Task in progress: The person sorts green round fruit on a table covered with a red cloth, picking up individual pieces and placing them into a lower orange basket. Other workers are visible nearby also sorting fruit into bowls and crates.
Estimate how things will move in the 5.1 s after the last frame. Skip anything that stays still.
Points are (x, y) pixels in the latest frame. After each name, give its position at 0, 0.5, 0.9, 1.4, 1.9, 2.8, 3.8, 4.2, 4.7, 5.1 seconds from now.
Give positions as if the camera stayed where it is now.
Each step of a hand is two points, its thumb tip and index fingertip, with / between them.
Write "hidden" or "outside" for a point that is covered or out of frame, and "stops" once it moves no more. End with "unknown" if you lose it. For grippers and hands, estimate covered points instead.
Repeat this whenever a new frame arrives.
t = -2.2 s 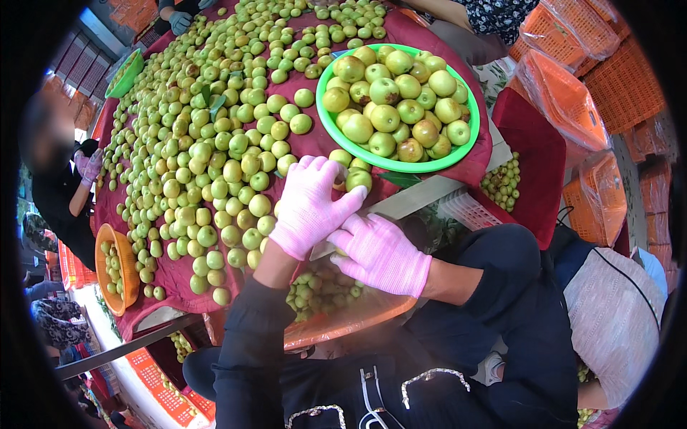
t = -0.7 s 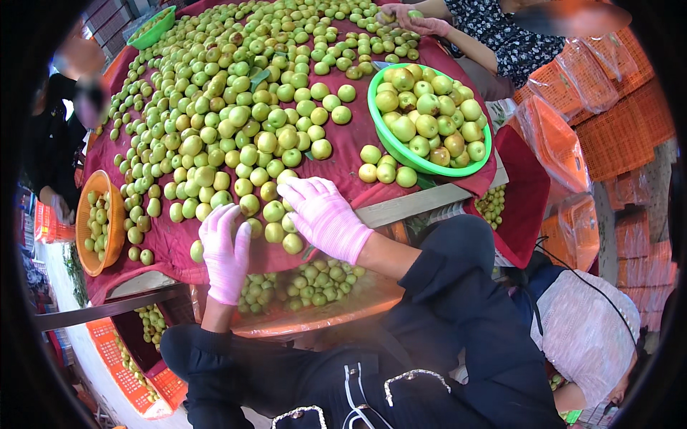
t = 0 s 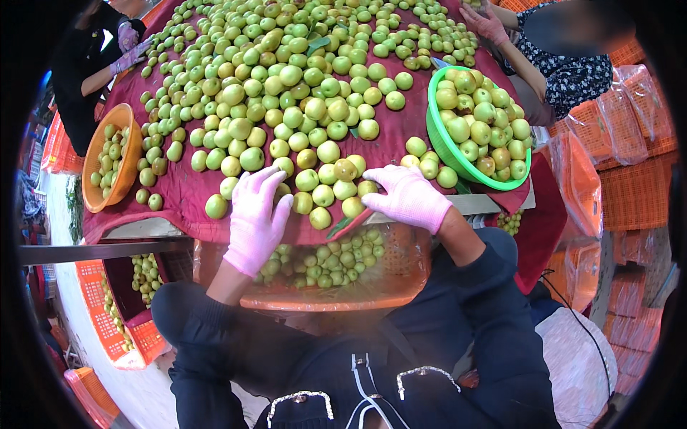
yellow-green round fruit: (367, 190) (374, 158) (377, 148) (360, 158) (356, 148) hidden hidden hidden hidden hidden
green round fruit: hidden hidden hidden hidden (338, 185) (434, 186) (410, 166) stops
green leaf: (339, 227) (339, 227) (339, 227) (332, 202) (324, 170) hidden hidden hidden hidden hidden
left hand: (288, 200)/(282, 172) (288, 196)/(283, 172) (289, 197)/(284, 172) (346, 218)/(364, 201) (324, 177)/(343, 161) (438, 205)/(432, 171) (411, 159)/(411, 136) (409, 161)/(421, 140) (258, 152)/(256, 127) (260, 194)/(239, 156)
right hand: (366, 197)/(369, 180) (384, 141)/(366, 154) (385, 136)/(372, 143) (363, 149)/(357, 149) (361, 136)/(352, 143) (323, 174)/(322, 152) (312, 181)/(311, 160) (315, 188)/(314, 161) (328, 192)/(331, 156) (315, 177)/(336, 134)

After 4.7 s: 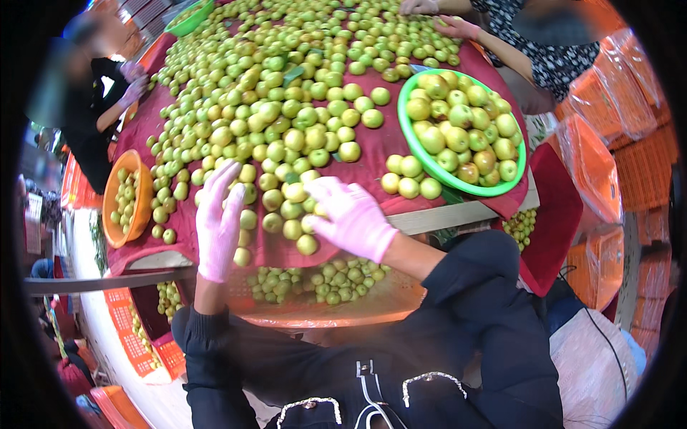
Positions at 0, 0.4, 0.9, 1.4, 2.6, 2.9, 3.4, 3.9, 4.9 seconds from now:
left hand: (243, 192)/(239, 169) (258, 225)/(234, 192) (236, 208)/(213, 191) (237, 209)/(217, 192) (246, 232)/(236, 210) (249, 238)/(255, 223) (226, 210)/(240, 199) (205, 200)/(201, 186) (188, 204)/(196, 188)
right hand: (314, 218)/(313, 185) (304, 205)/(319, 161) (297, 171)/(307, 167) (455, 250)/(459, 242) (283, 262)/(285, 228) (277, 208)/(276, 180) (256, 206)/(253, 180) (250, 241)/(236, 213) (300, 148)/(311, 121)

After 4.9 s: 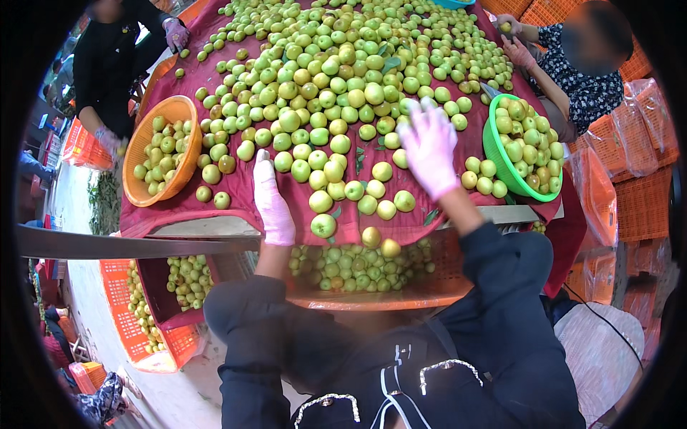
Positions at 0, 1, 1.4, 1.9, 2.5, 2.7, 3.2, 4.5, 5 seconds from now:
yellow-green fruit with brown patches: hidden (373, 193) (373, 193) (373, 193) (401, 182) (426, 178) (445, 184) (475, 151) (475, 151)
left hand: (259, 165)/(262, 151) (270, 161)/(270, 148) (276, 162)/(271, 150) (283, 162)/(275, 150) (286, 164)/(275, 152) (287, 165)/(275, 152) (285, 166)/(276, 152) (312, 170)/(294, 150) (334, 191)/(328, 163)
right hand: (396, 132)/(406, 111) (405, 105)/(420, 87) (355, 150)/(359, 121) (391, 198)/(388, 171) (415, 180)/(388, 170) (444, 170)/(415, 176) (462, 178)/(434, 175) (360, 136)/(368, 108) (366, 196)/(375, 161)

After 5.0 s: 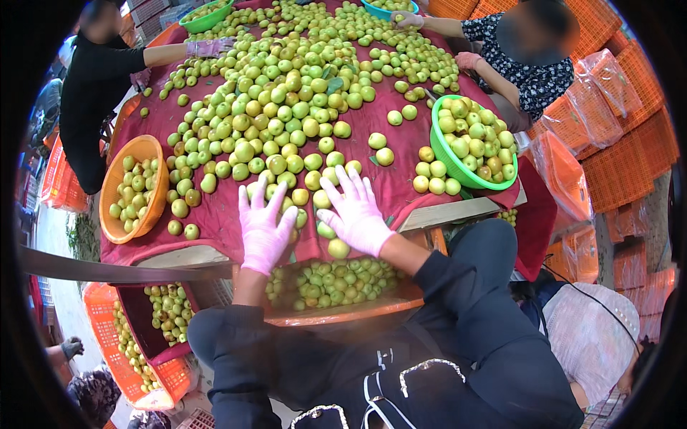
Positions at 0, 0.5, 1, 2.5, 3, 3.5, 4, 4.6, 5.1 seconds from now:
left hand: (294, 211)/(285, 185) (289, 206)/(273, 181) (289, 203)/(272, 179) (289, 214)/(272, 199) (192, 257)/(157, 295) (178, 241)/(173, 250) (178, 244)/(170, 251) (178, 247)/(171, 256) (183, 251)/(176, 257)
right hand: (325, 213)/(329, 178) (331, 246)/(332, 211) (377, 166)/(374, 149) (376, 151)/(355, 146) (382, 133)/(368, 129) (374, 133)/(360, 128) (365, 141)/(354, 134) (359, 149)/(354, 133) (357, 152)/(355, 140)

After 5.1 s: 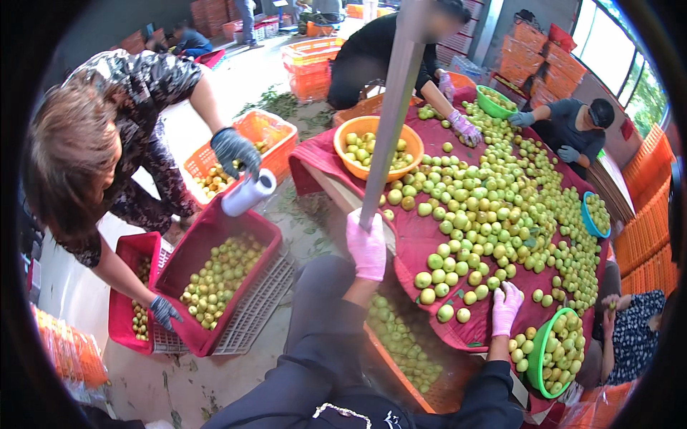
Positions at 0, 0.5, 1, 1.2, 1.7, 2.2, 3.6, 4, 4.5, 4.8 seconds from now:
brownish green round fruit: hidden hidden hidden hidden hidden hidden (508, 236) (538, 284) (568, 365) hidden
left hand: (375, 216)/(366, 213) (367, 236)/(341, 217) (308, 262)/(312, 261) (315, 271)/(320, 270) (312, 284)/(319, 286) (292, 258)/(299, 259) (449, 260)/(448, 236) (444, 256)/(443, 232) stops
right hand: (497, 292)/(504, 284) (497, 291)/(503, 284) (502, 293)/(505, 287) (503, 292)/(507, 286) (503, 293)/(506, 286) (483, 289)/(494, 276) (514, 244)/(512, 231) (543, 290)/(542, 280) (562, 366)/(577, 360) (575, 368)/(583, 362)

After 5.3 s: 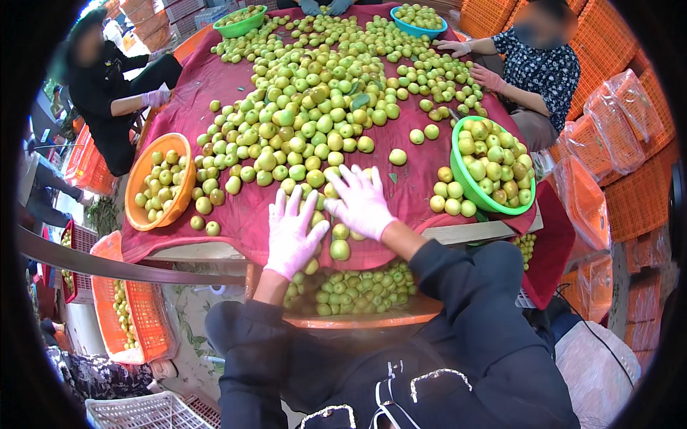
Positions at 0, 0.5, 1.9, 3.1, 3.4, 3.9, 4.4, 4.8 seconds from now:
left hand: (323, 224)/(312, 193) (315, 224)/(305, 196) (311, 204)/(288, 186) (296, 192)/(276, 179) (295, 191)/(271, 177) (295, 196)/(266, 182) (304, 198)/(278, 182) (303, 199)/(277, 184)
right hand: (331, 204)/(336, 172) (355, 215)/(359, 189) (287, 153)/(282, 141) (431, 187)/(428, 176) (406, 172)/(399, 159) (306, 174)/(305, 148) (317, 141)/(313, 132) (304, 100)/(297, 90)

